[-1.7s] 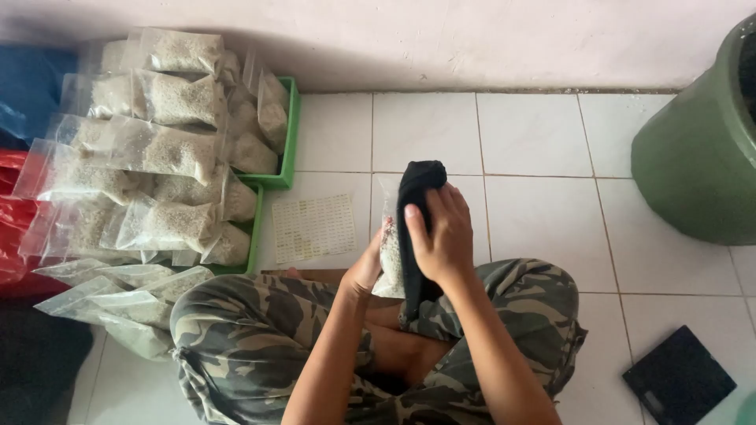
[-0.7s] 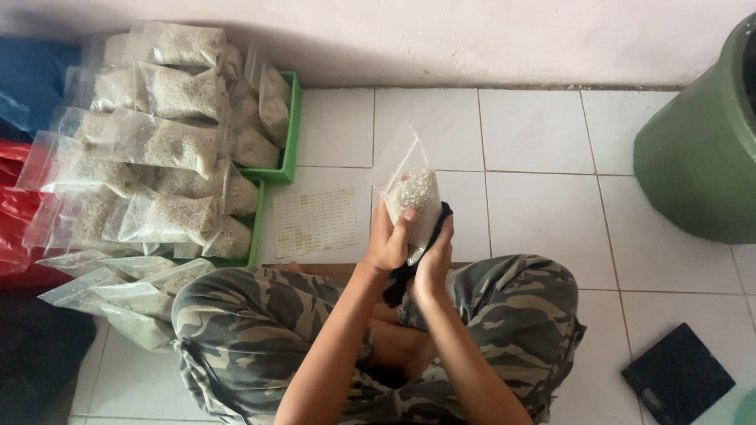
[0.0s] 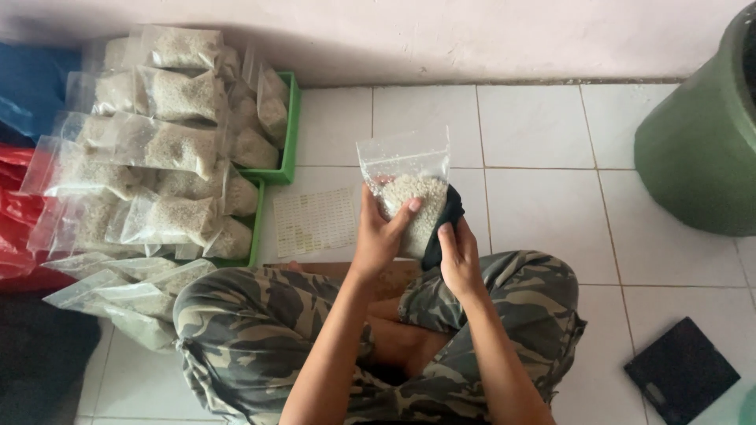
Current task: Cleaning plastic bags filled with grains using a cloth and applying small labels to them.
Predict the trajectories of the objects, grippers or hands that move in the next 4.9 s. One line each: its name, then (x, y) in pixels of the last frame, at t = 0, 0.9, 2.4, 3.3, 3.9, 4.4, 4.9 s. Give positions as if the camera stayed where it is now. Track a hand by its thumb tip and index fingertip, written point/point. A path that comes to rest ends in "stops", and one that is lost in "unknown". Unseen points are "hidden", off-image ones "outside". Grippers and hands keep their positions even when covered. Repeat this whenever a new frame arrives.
clear plastic bag of grains: (411, 203) (418, 231) (432, 229) (404, 193) (394, 221) (403, 229) (400, 229)
black cloth: (445, 222) (453, 185) (466, 221) (411, 239) (458, 232) (450, 244) (450, 244)
left hand: (427, 205)/(395, 181) (439, 253)/(422, 214) (425, 194)/(421, 187) (368, 174)/(408, 164) (344, 183)/(410, 170) (364, 199)/(390, 201) (377, 211)/(382, 203)
right hand: (443, 224)/(438, 209) (447, 199)/(440, 170) (486, 220)/(472, 195) (389, 269)/(392, 243) (445, 238)/(450, 226) (446, 225)/(451, 215) (432, 209)/(432, 209)

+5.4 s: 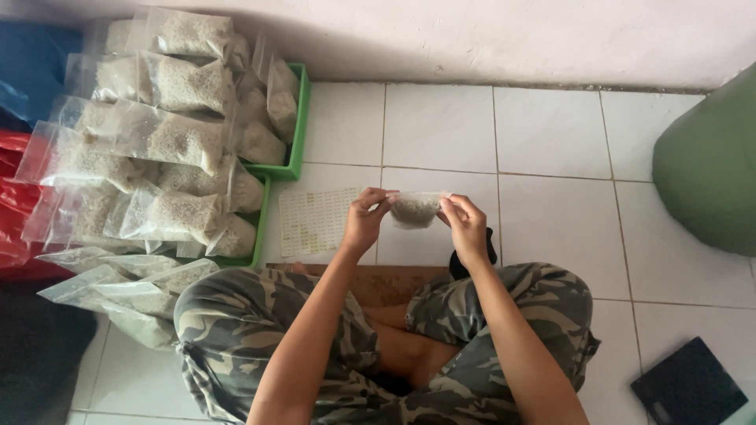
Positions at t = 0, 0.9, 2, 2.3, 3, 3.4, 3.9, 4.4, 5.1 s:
clear plastic bag of grains: (415, 210) (410, 196) stops
sheet of small labels: (317, 221) (317, 221) (317, 221) (317, 221) (317, 221) (317, 221) (328, 219) (353, 235) (350, 234)
left hand: (395, 200)/(394, 194) (388, 185)/(383, 170) (472, 321)/(471, 284) (430, 336)/(452, 302) (421, 308)/(433, 294) (421, 308)/(434, 286) (392, 266)/(394, 261) (349, 214)/(349, 207) (355, 213)/(352, 213)
right hand: (444, 200)/(444, 198) (433, 184)/(437, 172) (483, 218)/(484, 206) (447, 206)/(448, 188) (432, 169)/(436, 159) (361, 184)/(364, 181) (357, 192)/(356, 186) (365, 215)/(362, 208) (358, 211)/(360, 204)

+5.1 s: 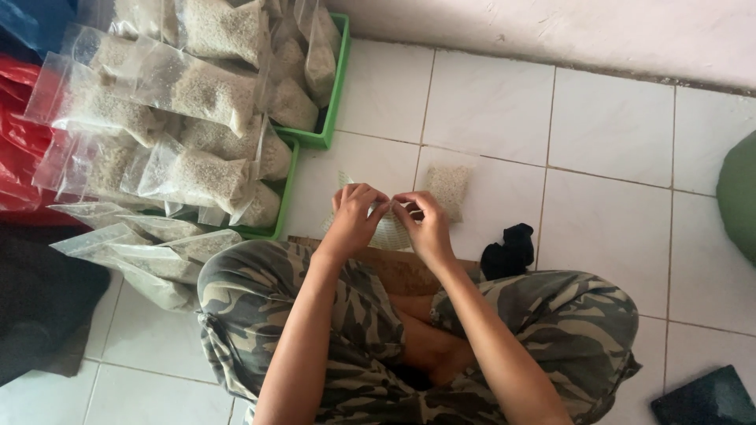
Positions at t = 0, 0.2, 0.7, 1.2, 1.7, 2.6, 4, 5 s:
sheet of small labels: (378, 227) (379, 226) (375, 224) (381, 224) (376, 216) (364, 191) stops

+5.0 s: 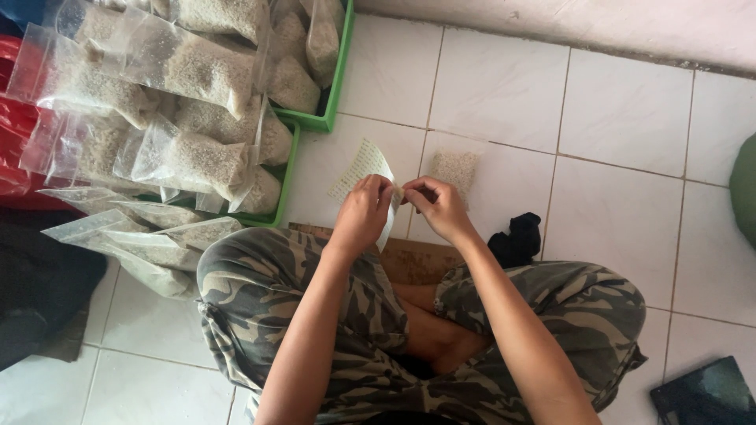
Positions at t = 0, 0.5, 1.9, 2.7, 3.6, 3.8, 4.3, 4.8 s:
small label sticker: hidden hidden hidden hidden hidden (439, 209) (457, 210) (457, 208)
left hand: (391, 192)/(388, 193) (359, 177)/(360, 181) (400, 197)/(398, 198) (425, 207)/(422, 207) (433, 218)/(444, 212) (429, 214)/(433, 206) (453, 208)/(447, 205) (454, 207)/(448, 208)
right hand: (407, 194)/(402, 192) (409, 160)/(407, 165) (457, 201)/(456, 194) (429, 215)/(429, 204) (445, 207)/(444, 205) (452, 207)/(451, 207) (459, 207)/(460, 206) (456, 208)/(459, 206)

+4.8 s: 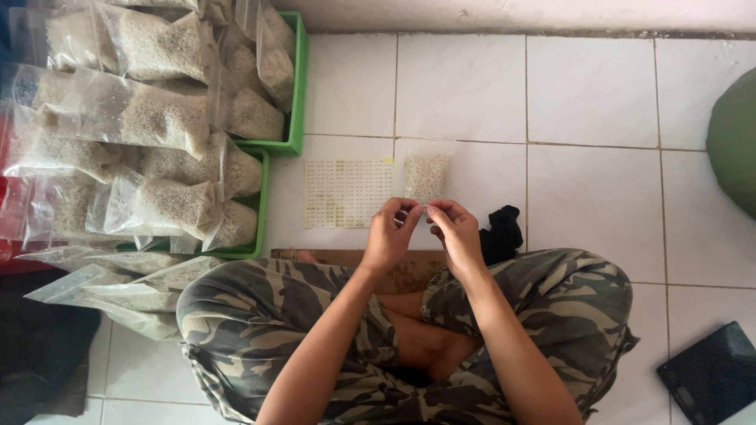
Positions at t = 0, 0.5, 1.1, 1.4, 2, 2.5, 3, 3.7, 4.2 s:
clear plastic bag of grains: (425, 175) (425, 175) (425, 175) (425, 175) (425, 175) (425, 175) (425, 175) (436, 179) (428, 191)
small label sticker: (425, 208) (436, 187) hidden hidden hidden hidden hidden (437, 166) hidden
left hand: (421, 208)/(417, 209) (410, 194)/(409, 187) (424, 160)/(402, 150) (427, 157)/(403, 146) (427, 161)/(404, 149) (426, 165)/(404, 151) (427, 164)/(404, 150) (413, 146)/(413, 148) (399, 173)/(403, 169)
right hand: (424, 208)/(428, 206) (438, 189)/(442, 188) (435, 161)/(439, 163) (432, 160)/(437, 162) (432, 164)/(436, 165) (431, 167)/(435, 167) (431, 164)/(449, 168) (461, 150)/(459, 152) (457, 178)/(459, 180)

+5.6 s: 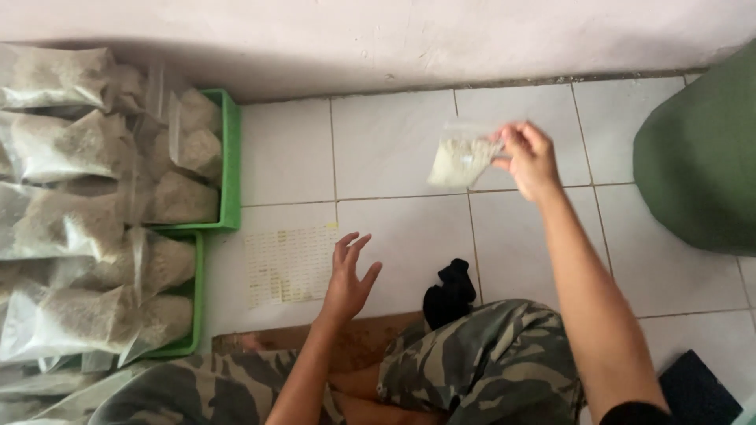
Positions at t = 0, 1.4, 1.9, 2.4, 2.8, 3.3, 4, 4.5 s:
clear plastic bag of grains: (461, 159) (496, 61) (474, 60) stops
small label sticker: (467, 159) (499, 64) (465, 57) hidden hidden hidden hidden hidden
clear plastic bag of grains: (196, 139) (196, 139) (196, 139) (196, 139) (196, 139) (196, 139) (137, 90) (254, 252)
left hand: (380, 262)/(370, 235) (382, 252)/(369, 224) (369, 253)/(375, 242) (408, 387)/(411, 363) (303, 314)/(295, 309) (179, 154)/(150, 142) (127, 90)/(130, 104) (217, 213)/(224, 204)
right hand: (506, 126)/(504, 129) (470, 99)/(511, 77) (421, 227)/(411, 216) (433, 246)/(417, 234) (404, 277)/(389, 267) (393, 271)/(393, 259) (389, 265)/(389, 257) (363, 235)/(369, 194)

